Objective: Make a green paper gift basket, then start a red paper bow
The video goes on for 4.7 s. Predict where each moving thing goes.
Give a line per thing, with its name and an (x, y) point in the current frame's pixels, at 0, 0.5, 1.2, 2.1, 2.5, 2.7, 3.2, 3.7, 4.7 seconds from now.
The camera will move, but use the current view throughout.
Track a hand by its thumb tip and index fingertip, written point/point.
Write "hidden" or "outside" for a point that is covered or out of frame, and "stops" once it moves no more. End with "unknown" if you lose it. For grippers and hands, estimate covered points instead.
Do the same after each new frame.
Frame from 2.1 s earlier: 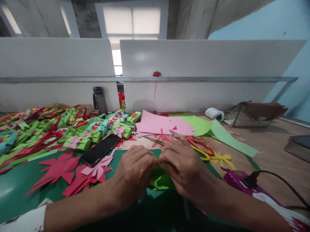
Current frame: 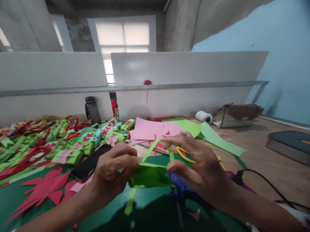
green paper basket: (151, 175) (144, 176) (152, 183) (152, 185) (155, 188) (155, 190) (151, 191) (157, 198) (156, 199)
left hand: (136, 161)/(141, 168) (123, 165)/(129, 166) (131, 174)/(134, 174) (128, 179)/(134, 180) (133, 188)/(141, 183) (136, 169)/(136, 178) (142, 156)/(137, 170) (150, 168)/(148, 172) (161, 171)/(152, 180)
right hand: (165, 168)/(162, 145) (175, 169)/(180, 158) (174, 173)/(168, 176) (172, 178)/(163, 174) (175, 177)/(162, 171) (175, 178)/(161, 172) (169, 183)/(158, 175) (156, 160)/(159, 175) (151, 171)/(159, 179)

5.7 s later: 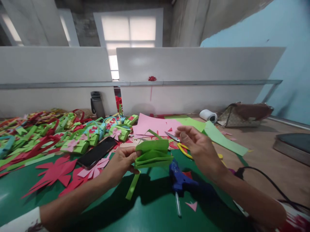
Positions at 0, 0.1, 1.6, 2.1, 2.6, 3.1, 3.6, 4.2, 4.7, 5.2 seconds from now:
green paper basket: (153, 155) (152, 156) (150, 169) (149, 168) (149, 170) (148, 171) (151, 174) (151, 179) (151, 177) (154, 174)
left hand: (145, 152)/(149, 153) (144, 153)/(147, 154) (136, 166)/(143, 161) (137, 165)/(143, 162) (147, 177)/(151, 164) (143, 177)/(144, 163) (145, 180)/(147, 165) (144, 180)/(148, 166) (140, 167)/(149, 165) (138, 167)/(146, 164)
right hand: (179, 132)/(177, 130) (178, 139)/(176, 135) (163, 189)/(154, 178) (161, 182)/(155, 174) (163, 182)/(156, 182) (161, 187)/(154, 183) (160, 190)/(152, 183) (158, 195)/(150, 198) (161, 191)/(144, 189) (167, 192)/(141, 179)

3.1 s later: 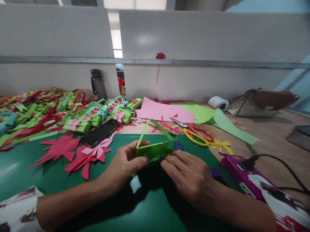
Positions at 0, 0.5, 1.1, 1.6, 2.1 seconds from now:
green paper basket: (155, 153) (159, 156) (158, 161) (158, 159) (161, 156)
left hand: (150, 158)/(151, 145) (152, 161)/(154, 147) (151, 161)/(154, 148) (146, 148)/(156, 148) (144, 149)/(152, 146)
right hand: (170, 169)/(161, 165) (168, 172)/(159, 165) (165, 177)/(156, 178) (168, 173)/(150, 169) (175, 174)/(148, 160)

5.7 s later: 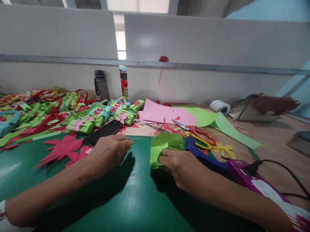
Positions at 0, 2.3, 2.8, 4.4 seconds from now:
green paper basket: (165, 149) (165, 151) (166, 154) (154, 158)
left hand: (129, 147)/(132, 150) (152, 172)/(152, 178) (152, 178)/(150, 180) unknown
right hand: (169, 167)/(166, 172) (171, 172)/(169, 179) (166, 169)/(169, 176) (172, 173)/(172, 179)

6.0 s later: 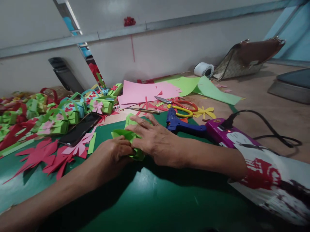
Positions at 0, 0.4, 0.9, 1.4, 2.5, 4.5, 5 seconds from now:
green paper basket: (130, 137) (131, 135) (131, 138) (131, 139) (122, 141) (125, 142) (126, 142)
right hand: (148, 149)/(134, 147) (148, 155)/(144, 158) (146, 160)/(146, 163) (151, 155)/(150, 165) (145, 133)/(145, 143) (144, 152)/(151, 159) (147, 148)/(149, 156)

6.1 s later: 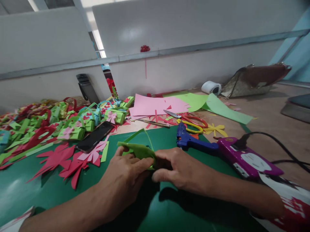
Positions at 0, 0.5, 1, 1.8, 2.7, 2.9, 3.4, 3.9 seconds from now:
left hand: (148, 167)/(152, 171) (142, 173)/(155, 161) (144, 168)/(154, 163) (143, 169)/(152, 173) (151, 170)/(151, 180) (151, 170)/(151, 177) (148, 168)/(148, 175) (135, 156)/(143, 154)
right hand: (153, 177)/(163, 175) (160, 168)/(150, 161) (160, 152)/(149, 140) (163, 161)/(165, 170) (161, 169)/(164, 177) (161, 172)/(167, 180) (158, 173)/(172, 178) (161, 173)/(170, 179)

